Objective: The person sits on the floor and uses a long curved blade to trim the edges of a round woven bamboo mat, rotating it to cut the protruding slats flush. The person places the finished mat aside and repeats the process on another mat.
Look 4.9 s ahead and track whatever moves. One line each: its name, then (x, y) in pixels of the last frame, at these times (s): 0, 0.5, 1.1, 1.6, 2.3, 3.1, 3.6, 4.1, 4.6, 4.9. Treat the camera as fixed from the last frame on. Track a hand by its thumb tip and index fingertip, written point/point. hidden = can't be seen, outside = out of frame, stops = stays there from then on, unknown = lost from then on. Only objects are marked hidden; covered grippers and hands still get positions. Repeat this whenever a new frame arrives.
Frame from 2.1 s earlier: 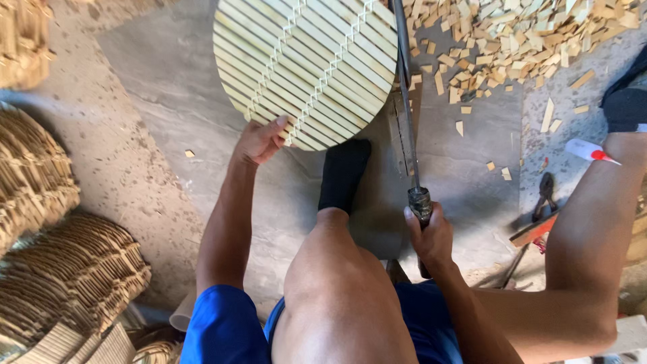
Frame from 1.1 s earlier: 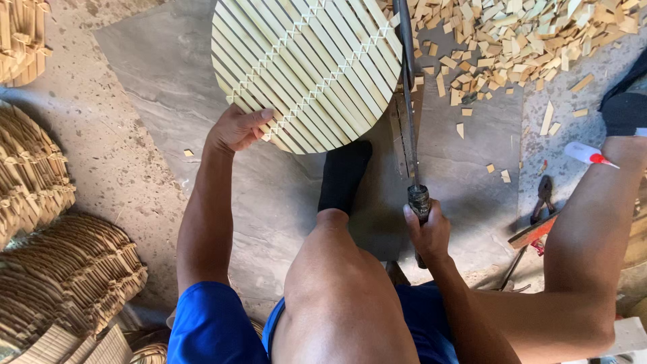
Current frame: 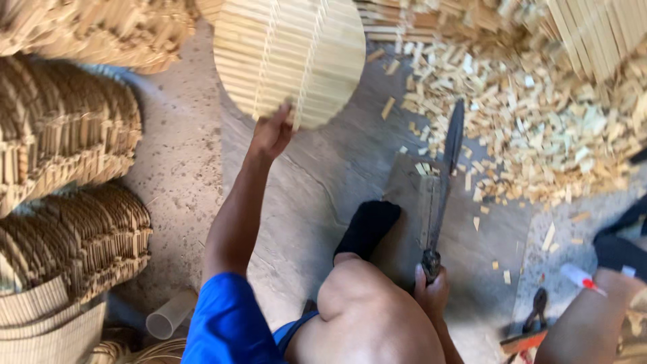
round bamboo slat mat: (289, 53) (249, 1) outside stops
woven bamboo slat mat: (598, 30) (598, 30) (598, 30) (604, 37) outside (494, 202) (396, 123) (384, 107) (401, 128) (402, 129)
long curved blade with dark handle: (445, 190) (434, 208) (501, 331) outside outside outside outside (501, 210) (510, 213) (509, 210)
left hand: (286, 104)/(291, 97) (262, 33)/(272, 33) (430, 80)/(429, 101) (553, 103)/(545, 96) outside (431, 155)/(434, 159) (392, 201)/(399, 189) (387, 175)/(394, 170) (395, 194)/(399, 187) (397, 194)/(401, 187)
right hand: (419, 267)/(429, 267) (472, 256)/(472, 256) outside outside outside (557, 268)/(549, 256) (454, 187)/(442, 184) (459, 277)/(468, 272) (465, 283)/(472, 278) (469, 283)/(473, 280)

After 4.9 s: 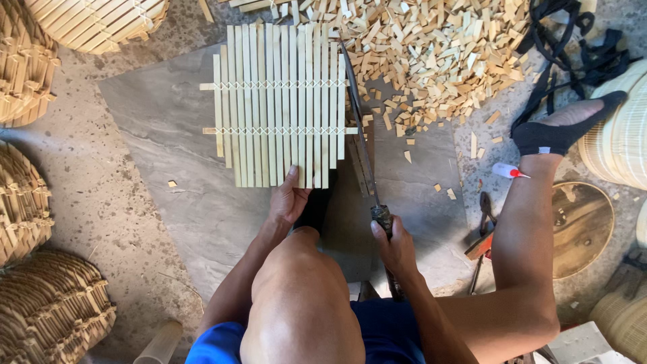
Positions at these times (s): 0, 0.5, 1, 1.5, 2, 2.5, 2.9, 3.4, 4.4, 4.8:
woven bamboo slat mat: (280, 105) (280, 101) (283, 108) (279, 93) (287, 98) (281, 92) (277, 94) (276, 95) (276, 88) (281, 101)
long curved blade with dark handle: (363, 150) (366, 141) (368, 152) (372, 149) (373, 147) (371, 138) (368, 144) (365, 151) (362, 154) (361, 146)
left hand: (293, 167)/(296, 159) (294, 169)/(296, 160) (286, 168)/(290, 160) (280, 163)/(279, 149) (274, 161)/(270, 144) (264, 154)/(261, 138) (255, 149)/(255, 133) (249, 144)/(249, 132) (271, 177)/(279, 173) (281, 150)/(293, 141)

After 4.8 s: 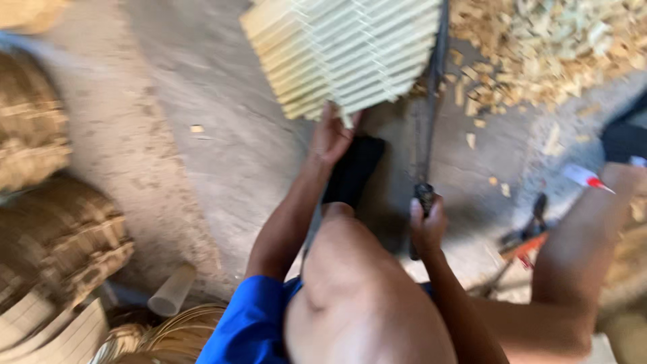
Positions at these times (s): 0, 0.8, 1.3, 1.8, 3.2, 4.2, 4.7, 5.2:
woven bamboo slat mat: (344, 40) (354, 53) (347, 52) (349, 46) (348, 58) (353, 56) (356, 61) (355, 62)
long curved blade with dark handle: (432, 119) (444, 126) (437, 126) (444, 129) (439, 127) (439, 127) (448, 134) (446, 135)
left hand: (326, 102)/(341, 92) (340, 125)/(342, 111) (324, 112)/(326, 99) (320, 104)/(322, 93) (310, 107)/(313, 95) (347, 105)/(356, 106) (347, 122)/(352, 117) (348, 120)/(354, 115)
right hand: (416, 202)/(427, 194) (432, 215)/(444, 214) (425, 203)/(437, 197) (435, 221)/(443, 221) (428, 209)/(436, 207) (428, 209)/(436, 203) (439, 223)/(447, 223) (437, 224)/(445, 224)

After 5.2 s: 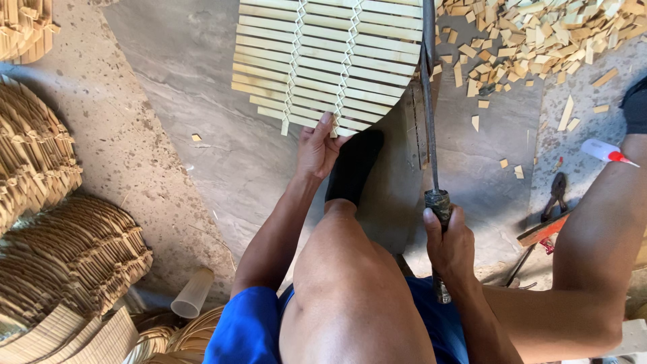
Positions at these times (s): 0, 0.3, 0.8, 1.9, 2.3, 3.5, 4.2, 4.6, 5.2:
woven bamboo slat mat: (327, 56) (326, 53) (316, 51) (321, 55) (313, 53) (322, 53) (314, 45) (314, 52) (319, 60)
left hand: (326, 115)/(333, 109) (326, 114)/(333, 106) (315, 106)/(322, 101) (307, 115)/(311, 101) (294, 102)/(301, 93) (284, 101)/(291, 85) (269, 91)/(277, 73) (266, 88)/(275, 75) (269, 83)/(279, 70)
right hand: (428, 212)/(439, 211) (425, 202)/(436, 198) (419, 194)/(431, 187) (424, 201)/(435, 196) (420, 195)/(432, 188) (423, 200)/(435, 195) (427, 205)/(438, 195) (426, 205)/(436, 197) (423, 202)/(432, 196)

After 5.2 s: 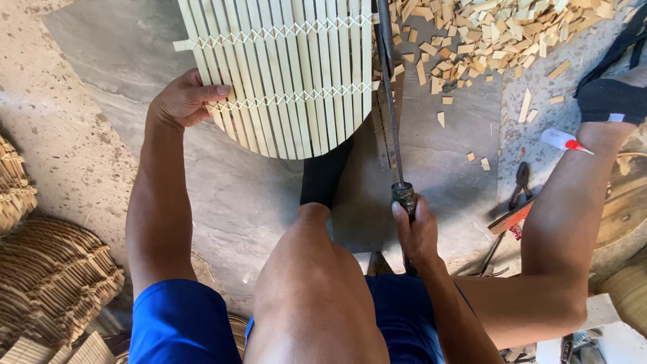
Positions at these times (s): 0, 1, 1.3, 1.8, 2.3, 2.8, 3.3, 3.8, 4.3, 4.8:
woven bamboo slat mat: (280, 63) (296, 56) (289, 52) (270, 50) (282, 52) (280, 51) (278, 51) (277, 40) (280, 41) (285, 52)
left hand: (227, 90)/(237, 76) (211, 123)/(220, 105) (235, 110)/(252, 96) (256, 111)/(258, 96) (259, 119)/(256, 99) (254, 115)/(249, 94) (250, 110)/(247, 89) (243, 102)/(241, 81) (268, 120)/(272, 104) (269, 126)/(269, 110)
right hand: (396, 204)/(405, 196) (397, 204)/(408, 195) (396, 203)/(407, 194) (395, 198)/(402, 193) (398, 205)/(406, 201) (398, 206)/(405, 200) (397, 204)/(404, 199) (393, 193)/(399, 188) (395, 196)/(405, 187) (401, 213)/(412, 210)

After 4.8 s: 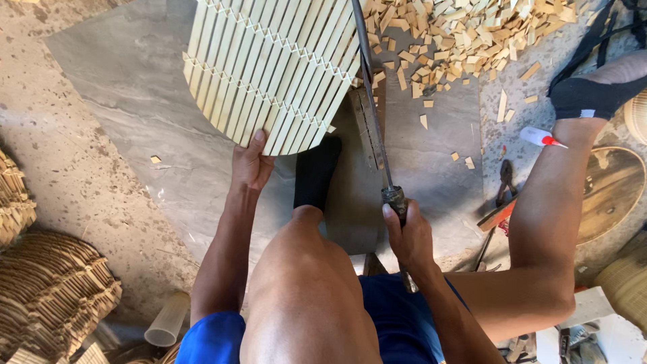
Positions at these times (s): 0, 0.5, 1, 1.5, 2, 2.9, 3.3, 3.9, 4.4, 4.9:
woven bamboo slat mat: (271, 63) (260, 54) (269, 57) (266, 50) (277, 36) (279, 59) (278, 57) (274, 49) stops
long curved blade with dark handle: (375, 116) (371, 113) (370, 115) (373, 110) (377, 104) (380, 116) (378, 112) (372, 106) (379, 105) (372, 103)
left hand: (259, 132)/(258, 117) (242, 112)/(244, 104) (246, 117)/(247, 107) (240, 109)/(242, 98) (262, 147)/(273, 142) (284, 120)/(289, 107) (284, 121)/(287, 108) (272, 116)/(274, 104) (272, 121)/(271, 104) (264, 117)/(266, 102)
right hand: (387, 209)/(397, 206) (382, 199)/(390, 192) (382, 203)/(390, 202) (382, 194)/(391, 187) (382, 185)/(391, 179) (389, 205)/(397, 202) (384, 196)/(392, 190) (381, 193)/(392, 184) (391, 200)/(402, 195) (383, 191)/(392, 184)

